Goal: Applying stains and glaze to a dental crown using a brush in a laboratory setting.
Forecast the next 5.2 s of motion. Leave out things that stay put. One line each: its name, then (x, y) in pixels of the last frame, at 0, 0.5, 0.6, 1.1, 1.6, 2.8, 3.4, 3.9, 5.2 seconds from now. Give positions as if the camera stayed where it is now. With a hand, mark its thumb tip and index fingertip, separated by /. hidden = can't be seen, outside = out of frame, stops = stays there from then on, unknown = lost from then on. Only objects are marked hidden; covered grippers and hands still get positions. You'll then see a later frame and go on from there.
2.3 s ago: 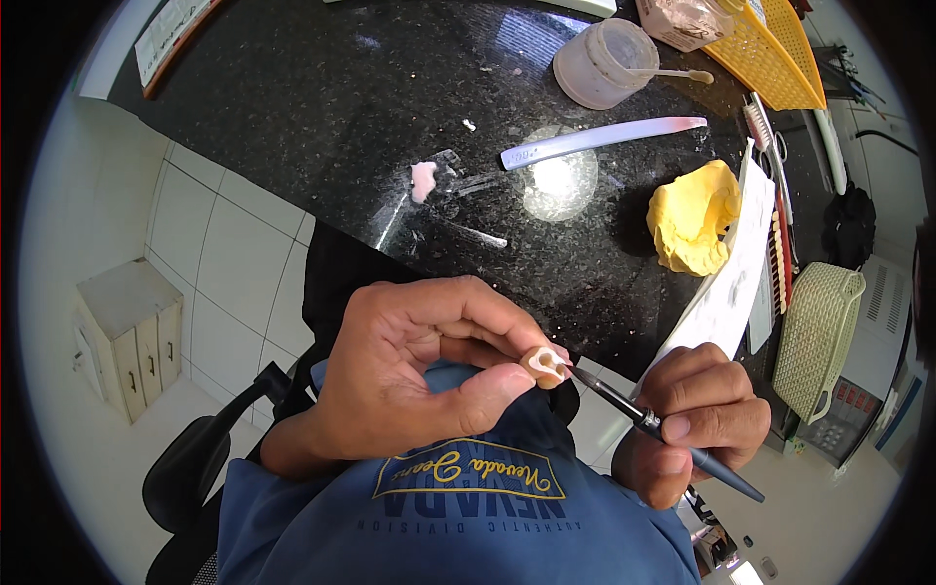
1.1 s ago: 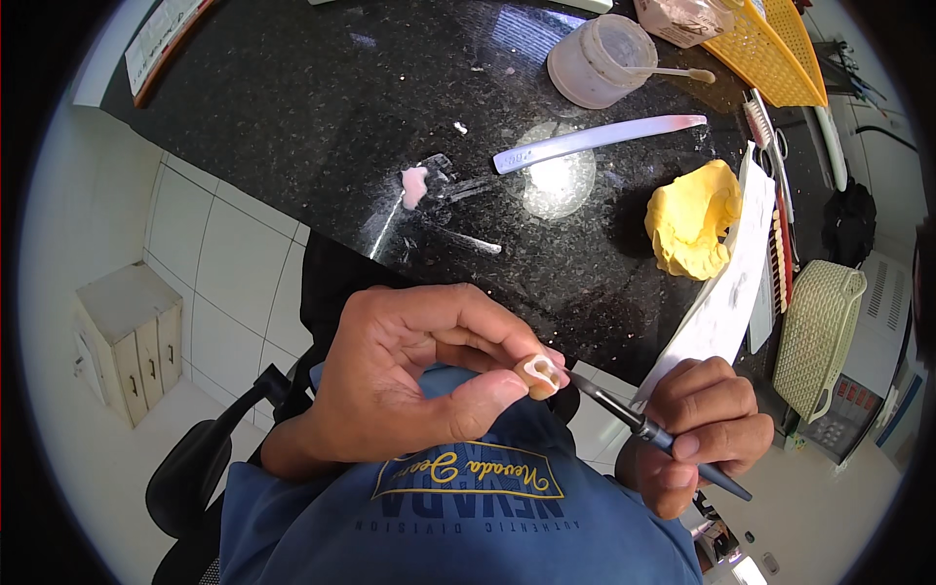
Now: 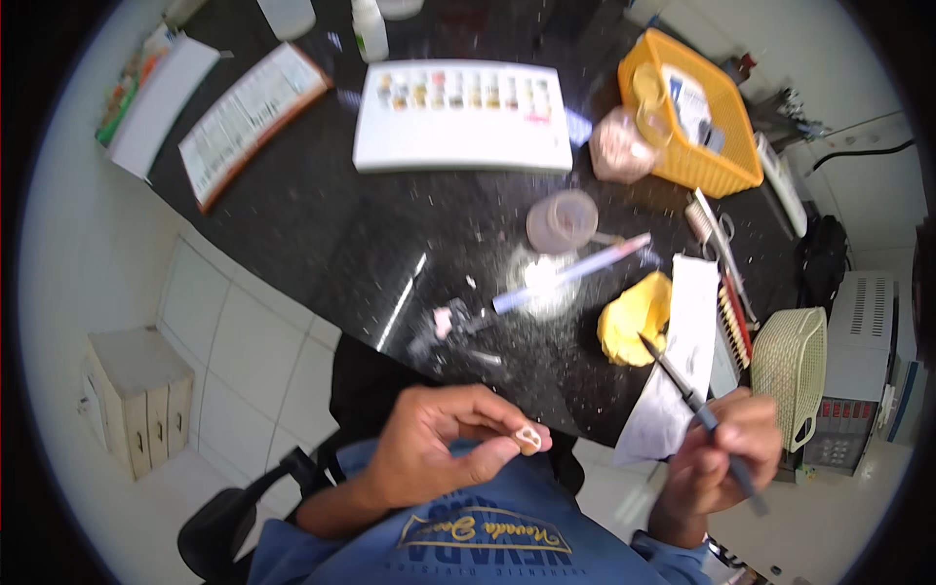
small ceramic dental crown: (528, 439) (543, 434) (542, 434) (512, 436) (527, 479) (562, 436) (565, 440) stops
dark fine-tipped brush: (705, 420) hidden outside (710, 106) (747, 430) (650, 475) (645, 480) stops
left hand: (516, 448)/(526, 432) (523, 440)/(537, 425) (523, 440)/(537, 425) (502, 438)/(516, 427) (535, 480)/(537, 461) (549, 445)/(560, 426) (552, 449)/(562, 429) stops
right hand: (701, 456)/(722, 427) outside outside unknown

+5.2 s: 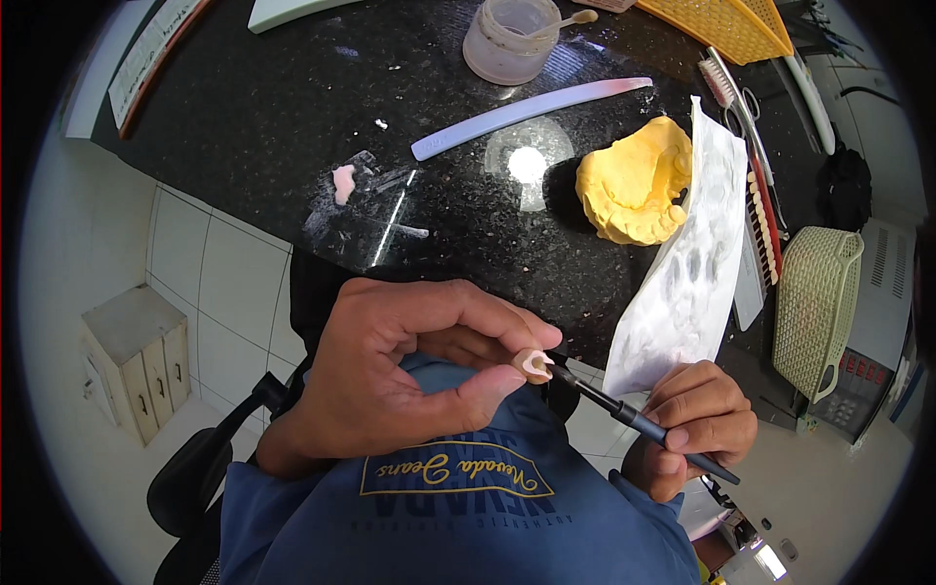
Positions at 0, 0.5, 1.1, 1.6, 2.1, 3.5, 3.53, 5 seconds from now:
small ceramic dental crown: (534, 366) (534, 366) (535, 364) (524, 366) (527, 362) (540, 355) (540, 356) (512, 390)
dark fine-tipped brush: (643, 424) (643, 423) (648, 421) (653, 421) (669, 413) (685, 396) (685, 396) (679, 433)
left hand: (510, 380)/(531, 344) (513, 380)/(532, 338) (511, 376)/(534, 336) (507, 376)/(524, 334) (513, 367)/(525, 335) (513, 358)/(529, 329) (515, 358)/(531, 330) (509, 392)/(508, 357)
right hand: (645, 445)/(670, 436) (644, 450)/(670, 436) (657, 449)/(687, 434) (664, 454)/(690, 437) (675, 447)/(701, 424) (670, 401)/(701, 373) (670, 401)/(700, 374) (673, 428)/(694, 429)

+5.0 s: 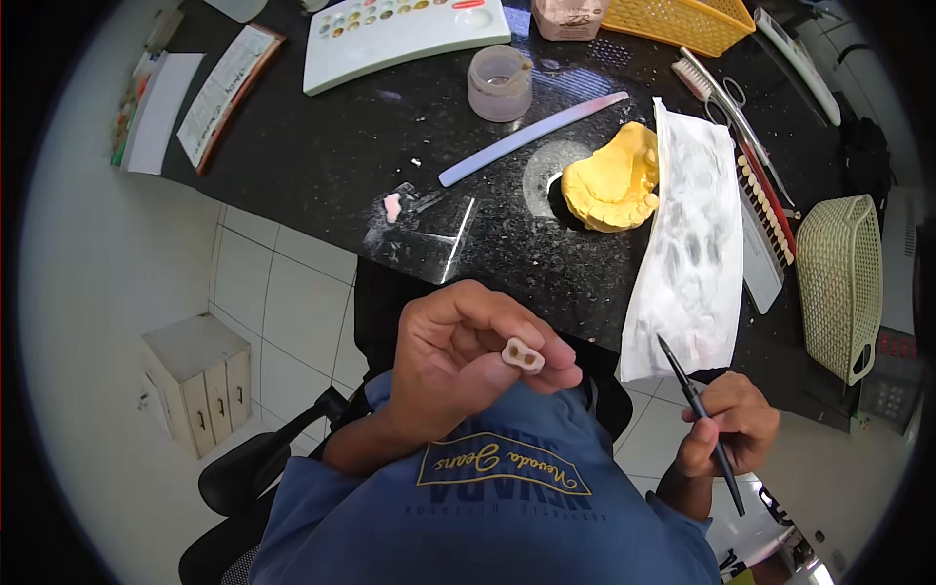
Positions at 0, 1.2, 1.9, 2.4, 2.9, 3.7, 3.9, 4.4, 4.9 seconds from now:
small ceramic dental crown: (522, 355) (465, 311) (431, 320) (371, 284) (378, 285) (376, 289) (374, 288) (370, 287) (370, 295)
dark fine-tipped brush: (701, 417) (628, 400) (573, 379) (489, 292) (497, 279) (492, 278) (489, 278) (489, 277) (505, 298)
left hand: (516, 354)/(520, 332) (458, 310)/(463, 290) (423, 316)/(428, 293) (363, 283)/(367, 266) (373, 288)/(373, 266) (370, 289)/(372, 267) (367, 287)/(369, 263) (367, 286)/(366, 262) (357, 287)/(370, 269)
right hand: (694, 411)/(716, 412) (592, 409)/(640, 388) (543, 381)/(577, 358) (465, 289)/(482, 258) (476, 277)/(498, 252) (470, 279)/(492, 253) (469, 280)/(490, 251) (468, 280)/(486, 248) (492, 326)/(481, 275)

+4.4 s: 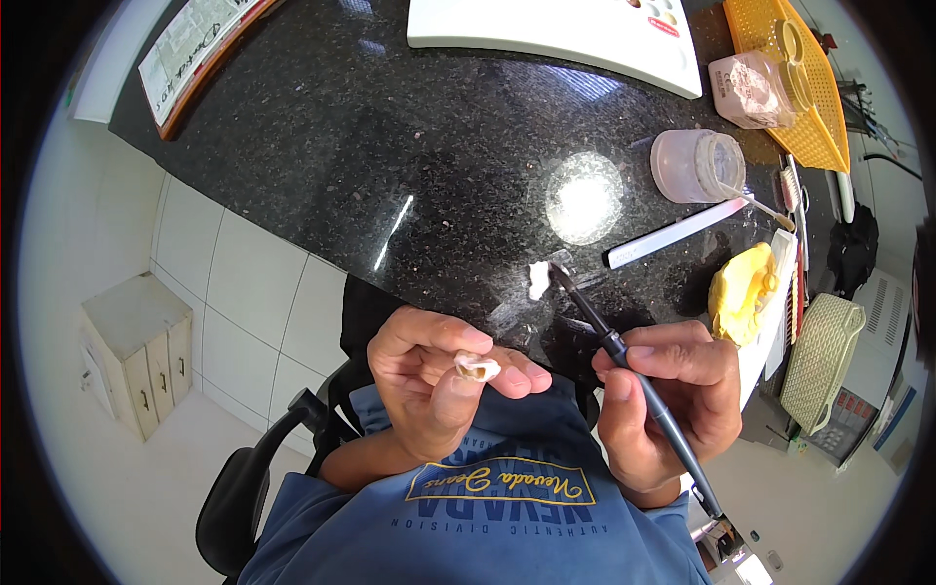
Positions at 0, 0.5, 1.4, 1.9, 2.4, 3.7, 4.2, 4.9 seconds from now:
small ceramic dental crown: (477, 367) (458, 364) (483, 346) (481, 357) (478, 362) (487, 361) stops
dark fine-tipped brush: (635, 377) (679, 420) (653, 383) (648, 373) (645, 378) (617, 445) stops
left hand: (471, 365)/(466, 329) (448, 360)/(448, 322) (478, 343)/(479, 307) (472, 354)/(468, 323) (471, 362)/(458, 315) (476, 359)/(467, 318) stops
right hand: (598, 368)/(638, 348) (643, 432)/(683, 413) (625, 376)/(657, 352) (620, 366)/(653, 348) (616, 369)/(648, 356) (592, 461)/(628, 452) stops

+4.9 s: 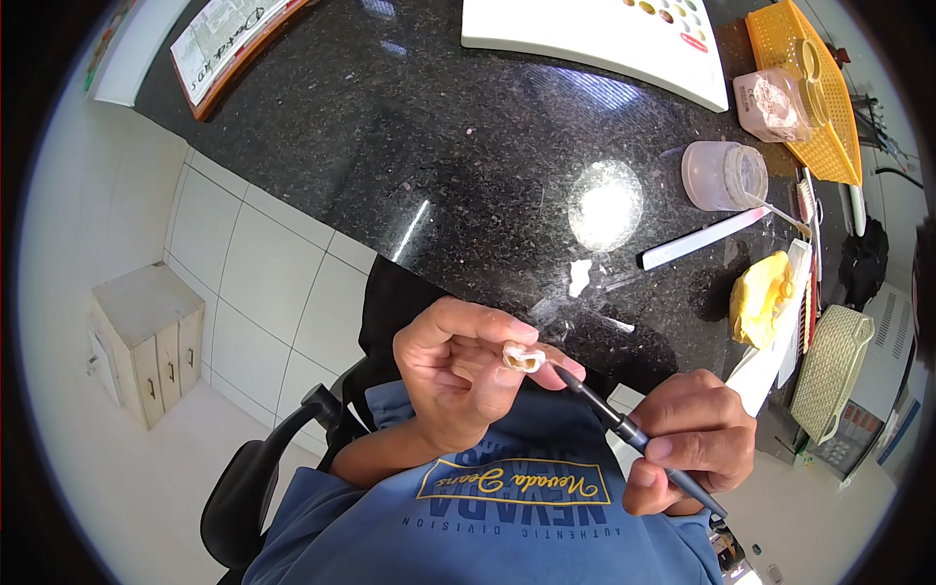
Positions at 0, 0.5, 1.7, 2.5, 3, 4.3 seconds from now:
small ceramic dental crown: (524, 358) (517, 357) (590, 387) (517, 361) (561, 370) (589, 387)
dark fine-tipped brush: (639, 439) (715, 462) hidden (784, 400) (713, 461) (673, 459)
left hand: (510, 352)/(498, 318) (509, 357)/(504, 328) (582, 386)/(591, 377) (521, 359)/(519, 333) (551, 358)/(561, 354) (585, 379)/(590, 375)
right hand: (613, 458)/(651, 445) (666, 496)/(729, 484) unknown

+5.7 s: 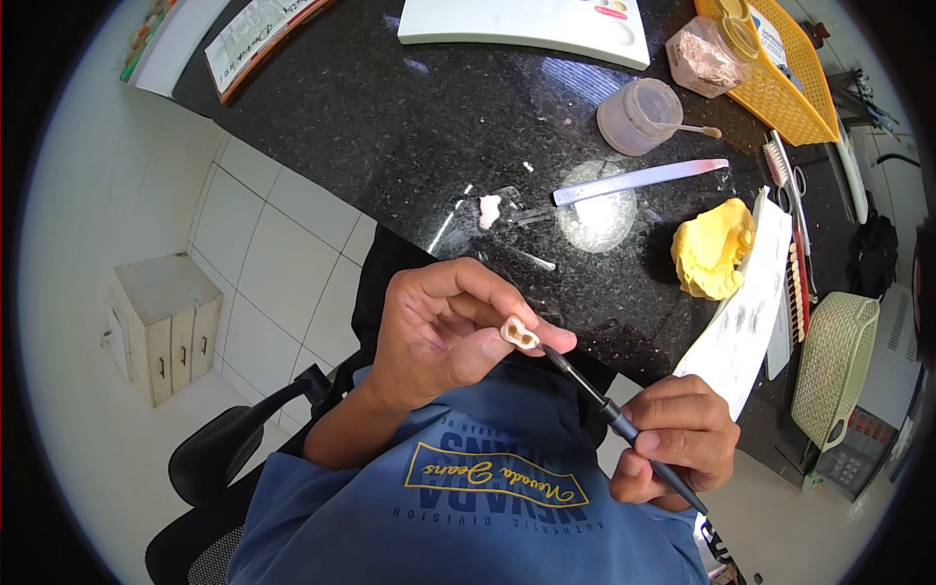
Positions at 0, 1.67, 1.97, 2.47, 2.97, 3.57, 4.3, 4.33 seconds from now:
small ceramic dental crown: (519, 335) (478, 329) (558, 387) (633, 391) (651, 399) (647, 399) (617, 386) (617, 387)
dark fine-tipped brush: (624, 427) (776, 445) (726, 423) (749, 441) (745, 429) stops
stained white paper tissue: (746, 307) (746, 307) (727, 303) (743, 314) (740, 317) (740, 317) (738, 308) (735, 310)
left hand: (511, 331)/(514, 318) (487, 313)/(487, 307) (565, 375)/(560, 364) (622, 393)/(634, 375) (638, 412)/(646, 377) (639, 414)/(645, 381) (610, 386)/(621, 373) (609, 387)/(619, 373)
right hand: (603, 446)/(638, 438) (699, 429)/(745, 399) (649, 415)/(680, 388) (685, 419)/(714, 397) (685, 426)/(692, 401) (677, 422)/(684, 402) (701, 420)/(717, 390) (685, 425)/(707, 389)

